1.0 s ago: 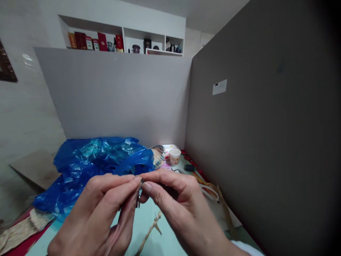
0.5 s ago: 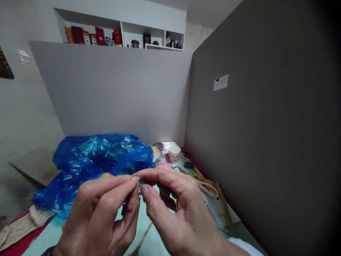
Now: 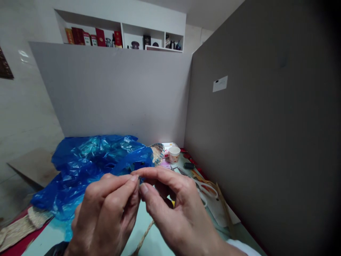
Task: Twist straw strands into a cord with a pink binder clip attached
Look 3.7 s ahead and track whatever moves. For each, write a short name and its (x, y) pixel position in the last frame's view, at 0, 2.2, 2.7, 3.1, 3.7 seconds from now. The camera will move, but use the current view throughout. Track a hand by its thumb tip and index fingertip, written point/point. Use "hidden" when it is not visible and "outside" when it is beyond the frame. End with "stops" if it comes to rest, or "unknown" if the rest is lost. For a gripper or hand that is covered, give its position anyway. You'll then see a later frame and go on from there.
pink binder clip: hidden (145, 199) (147, 201) (139, 213) (146, 201)
right hand: (143, 185)/(130, 179) (141, 177)/(144, 190) (138, 181)/(143, 192) (136, 181)/(144, 193) (143, 177)/(147, 188)

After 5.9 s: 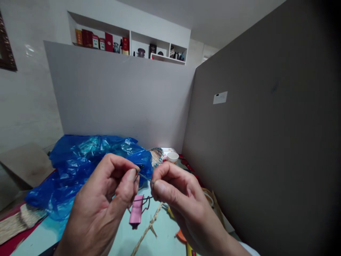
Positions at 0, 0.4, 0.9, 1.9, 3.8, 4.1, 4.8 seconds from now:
pink binder clip: (137, 210) (140, 221) (147, 212) (140, 208) (122, 230) (151, 210) (136, 224)
left hand: (140, 169)/(135, 175) (147, 174)/(142, 180) (157, 180)/(149, 171) (153, 189)/(151, 202) unknown
right hand: (153, 184)/(157, 190) (146, 192)/(148, 181) (162, 171)/(164, 174) (164, 173)/(167, 179) (157, 187)/(157, 191) (162, 181)/(157, 186) (147, 184)/(151, 185)

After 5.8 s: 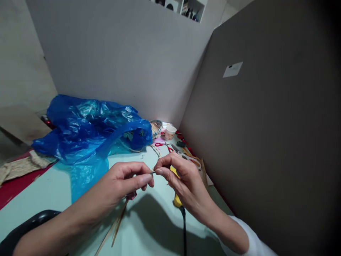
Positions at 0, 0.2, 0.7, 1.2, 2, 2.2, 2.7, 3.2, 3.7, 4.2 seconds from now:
pink binder clip: (132, 193) (130, 195) (145, 178) (148, 178) (145, 189) (149, 181) (143, 184) (143, 195) (144, 191) (140, 183)
left hand: (154, 175)/(150, 189) (153, 176)/(150, 189) (150, 176)/(148, 181) (152, 178)/(153, 185) (145, 179)/(143, 196) (150, 178)/(146, 193) (152, 183)/(147, 195) (151, 188)/(145, 200) (155, 185)/(145, 200) (149, 176)/(134, 187)
right hand: (158, 167)/(158, 175) (155, 169)/(156, 179) (154, 171)/(156, 182) (152, 174)/(150, 178) (153, 181)/(152, 190) (155, 178)/(153, 187) (156, 180)/(157, 186) (146, 196)/(156, 190) (151, 195)/(161, 188) (158, 175)/(163, 177)

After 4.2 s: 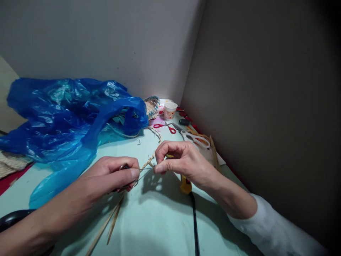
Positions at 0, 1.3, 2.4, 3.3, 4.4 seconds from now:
pink binder clip: (128, 181) (114, 165) (132, 148) (135, 147) (135, 141)
left hand: (141, 169)/(121, 186) (126, 154)/(122, 168) (140, 142)/(135, 148) (143, 144)/(136, 151) (139, 146)/(132, 155)
right hand: (152, 168)/(162, 168) (147, 150)/(136, 152) (134, 149)/(132, 146) (144, 144)/(141, 144) (140, 139)/(138, 141)

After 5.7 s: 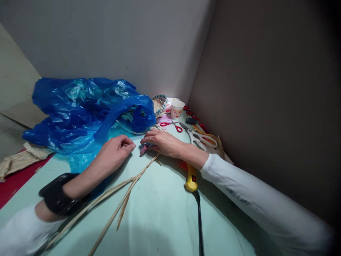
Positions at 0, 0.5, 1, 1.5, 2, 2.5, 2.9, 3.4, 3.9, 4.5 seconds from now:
twisted straw cord: (142, 172) (137, 163) (136, 155) (139, 154) (139, 153) (139, 155) (132, 159) (150, 175) (136, 145) (121, 137)
left hand: (140, 148)/(137, 152) (138, 163)/(137, 168) (139, 152)/(136, 159) (141, 151)/(136, 159) (141, 151)/(137, 161) (141, 154)/(138, 163) (140, 154)/(138, 160) (152, 173)/(147, 183) (138, 145)/(138, 151) (124, 137)/(123, 146)
right hand: (148, 147)/(142, 145) (147, 149)/(144, 148) (145, 151)/(148, 151) (144, 150)/(147, 150) (145, 149)/(148, 150) (145, 150)/(149, 151) (142, 149)/(150, 151) (148, 147)/(144, 153) (165, 125)/(147, 118) (142, 146)/(143, 147)

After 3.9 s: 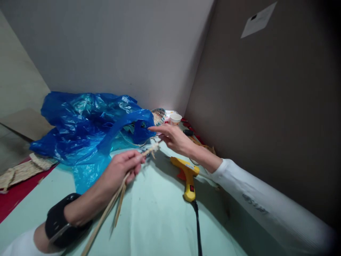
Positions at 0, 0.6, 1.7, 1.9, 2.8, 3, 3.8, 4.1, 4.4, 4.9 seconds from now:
pink binder clip: (144, 160) (141, 158) (154, 150) (154, 150) (147, 153) (147, 159) (143, 158) (143, 159) (142, 155) (142, 155)
twisted straw cord: (140, 156) (126, 148) (129, 151) (129, 152) (129, 151) (128, 153) (131, 154) (133, 155) stops
yellow hot glue gun: (188, 174) (188, 174) (188, 174) (186, 169) (197, 166) stops
left hand: (142, 156)/(141, 162) (129, 149)/(127, 156) (132, 153)/(130, 160) (133, 152)/(131, 158) (131, 153)/(130, 159) (131, 154)/(130, 160) (133, 154)/(132, 160) (136, 153)/(137, 157) stops
right hand: (165, 138)/(149, 131) (144, 157)/(144, 158) (194, 205)/(181, 189) (185, 181)/(187, 175) (144, 155)/(148, 151) (143, 157)/(148, 153) (143, 154)/(149, 158) (140, 159)/(148, 156) (141, 159)/(148, 150) (143, 152)/(149, 148)

